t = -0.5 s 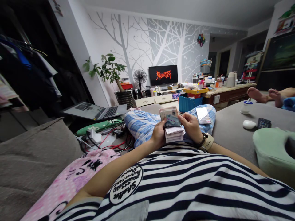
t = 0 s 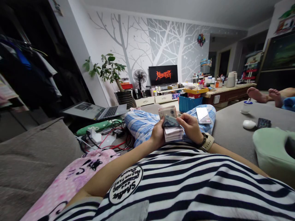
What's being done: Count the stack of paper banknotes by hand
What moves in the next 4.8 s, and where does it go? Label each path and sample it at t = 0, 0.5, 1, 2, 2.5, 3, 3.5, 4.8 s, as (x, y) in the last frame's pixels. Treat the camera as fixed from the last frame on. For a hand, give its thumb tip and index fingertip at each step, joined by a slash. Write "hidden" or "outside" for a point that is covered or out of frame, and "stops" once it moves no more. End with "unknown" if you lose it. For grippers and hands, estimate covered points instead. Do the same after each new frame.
left hand: (166, 115)/(172, 113) (168, 115)/(175, 112) (169, 115)/(175, 112) (168, 115)/(175, 114) (167, 113)/(173, 113) (172, 118)/(173, 113) (165, 114)/(172, 113) (167, 113)/(174, 114)

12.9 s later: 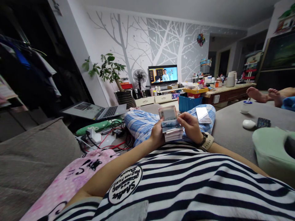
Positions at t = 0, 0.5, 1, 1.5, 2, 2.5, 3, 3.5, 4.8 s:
left hand: (167, 113)/(178, 112) (166, 116)/(174, 113) (170, 119)/(171, 113) (169, 115)/(174, 113) (168, 114)/(174, 111) (168, 112)/(176, 112) (168, 114)/(176, 112) (167, 114)/(177, 112) (170, 117)/(173, 114)

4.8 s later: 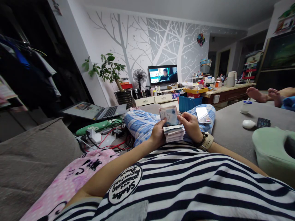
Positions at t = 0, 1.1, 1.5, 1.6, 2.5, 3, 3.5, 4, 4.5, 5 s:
left hand: (170, 117)/(173, 115) (167, 111)/(178, 111) (166, 111)/(177, 111) (166, 112)/(177, 112) (171, 118)/(168, 119) (169, 114)/(173, 113) (167, 113)/(176, 113) (167, 113)/(173, 113) (170, 116)/(166, 120) (171, 115)/(170, 117)

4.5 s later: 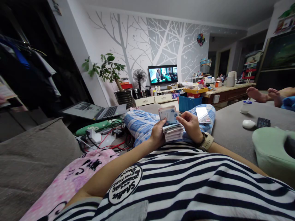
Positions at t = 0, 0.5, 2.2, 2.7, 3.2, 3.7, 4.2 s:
left hand: (170, 116)/(166, 120) (170, 115)/(170, 117) (170, 116)/(166, 121) (166, 111)/(173, 113) (168, 112)/(173, 113) (167, 113)/(172, 114) (168, 111)/(174, 112)

